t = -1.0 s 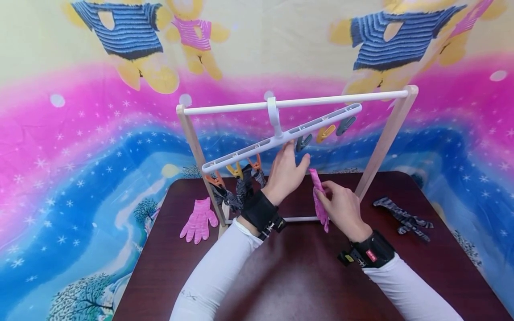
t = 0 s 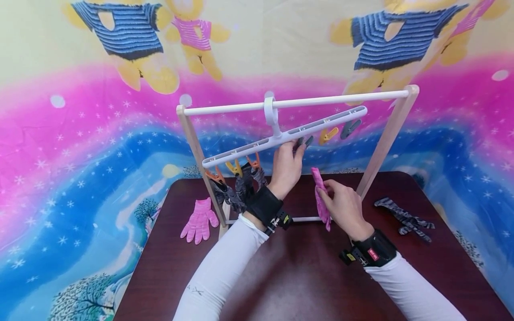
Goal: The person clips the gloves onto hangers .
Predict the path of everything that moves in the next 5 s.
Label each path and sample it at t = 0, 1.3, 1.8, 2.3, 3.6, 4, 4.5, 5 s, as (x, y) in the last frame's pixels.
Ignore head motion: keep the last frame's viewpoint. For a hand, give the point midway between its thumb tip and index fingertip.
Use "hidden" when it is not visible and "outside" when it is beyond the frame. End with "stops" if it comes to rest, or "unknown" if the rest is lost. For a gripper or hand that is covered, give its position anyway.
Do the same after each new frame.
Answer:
pink knit glove: (321, 199) (320, 202) (320, 202) (319, 200) (315, 195) stops
left hand: (308, 141) (322, 154) (321, 156) (319, 157) (315, 157) stops

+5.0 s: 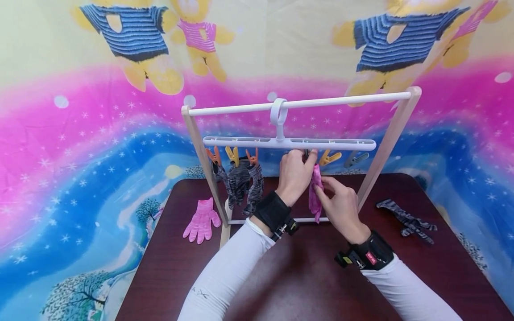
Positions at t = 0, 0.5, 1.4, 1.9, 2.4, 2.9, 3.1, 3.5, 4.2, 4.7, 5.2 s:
left hand: (315, 159) (315, 158) (322, 160) (323, 160) (323, 159) (324, 159) (325, 157) (323, 151) (313, 151) (311, 153) (307, 158)

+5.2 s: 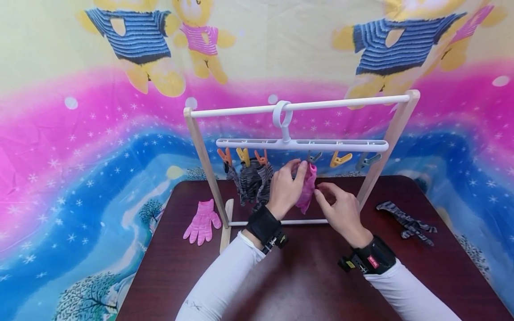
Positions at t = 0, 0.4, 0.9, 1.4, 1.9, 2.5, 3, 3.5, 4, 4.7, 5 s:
left hand: (306, 160) (304, 164) (302, 171) (300, 179) (298, 187) (296, 200) (297, 209) (291, 219) (281, 224) (257, 226) (247, 227)
right hand: (320, 189) (321, 191) (322, 194) (323, 198) (322, 203) (320, 211) (317, 219) (314, 223) (309, 229) (299, 236) (294, 238)

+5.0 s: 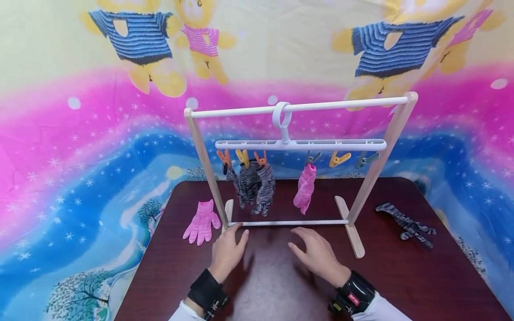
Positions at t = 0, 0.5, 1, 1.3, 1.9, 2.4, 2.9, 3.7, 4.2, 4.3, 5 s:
pink knit glove: (202, 222) (202, 222) (202, 222) (202, 222) (201, 216) (202, 215) (201, 217) (199, 229) (197, 235) (197, 235) (203, 222)
left hand: (247, 227) (230, 226) (219, 220) (216, 219) (212, 216) (214, 219) (214, 228) (213, 237) (206, 235) (205, 235) (203, 228)
right hand: (293, 239) (284, 241) (275, 245) (269, 245) (260, 245) (258, 245) (257, 245) (258, 246) (259, 247) (260, 247) (263, 247)

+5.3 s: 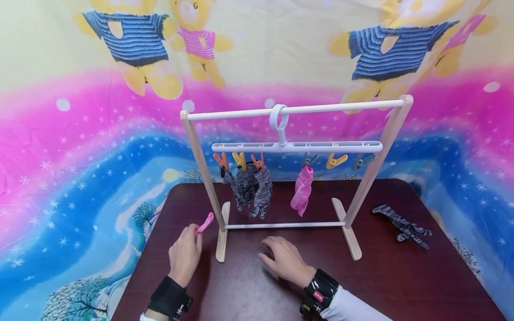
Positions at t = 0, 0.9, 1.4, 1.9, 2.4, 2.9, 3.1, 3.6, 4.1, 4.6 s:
pink knit glove: (202, 227) (213, 237) (223, 237) (233, 239) (244, 241) (253, 241) (257, 241) (266, 238) (277, 236) (291, 231)
left hand: (201, 232) (213, 241) (223, 242) (232, 243) (245, 244) (254, 245) (258, 245) (267, 242) (278, 240) (291, 235)
right hand: (263, 250) (270, 247) (277, 245) (282, 243) (287, 240) (292, 239) (296, 238) (302, 235) (307, 233) (311, 230)

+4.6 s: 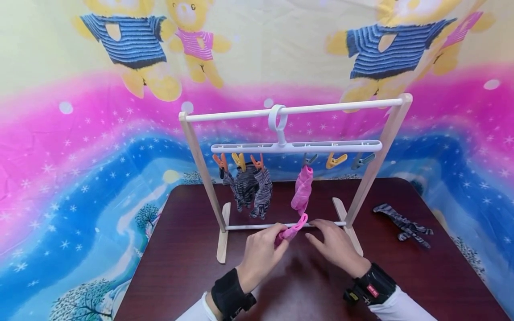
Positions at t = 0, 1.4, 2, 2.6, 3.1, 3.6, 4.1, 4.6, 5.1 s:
pink knit glove: (291, 232) (303, 223) (307, 220) (309, 217) stops
left hand: (291, 236) (306, 225) (311, 220) stops
right hand: (311, 230) (325, 199) (328, 188) (331, 177) (332, 169) (330, 161) stops

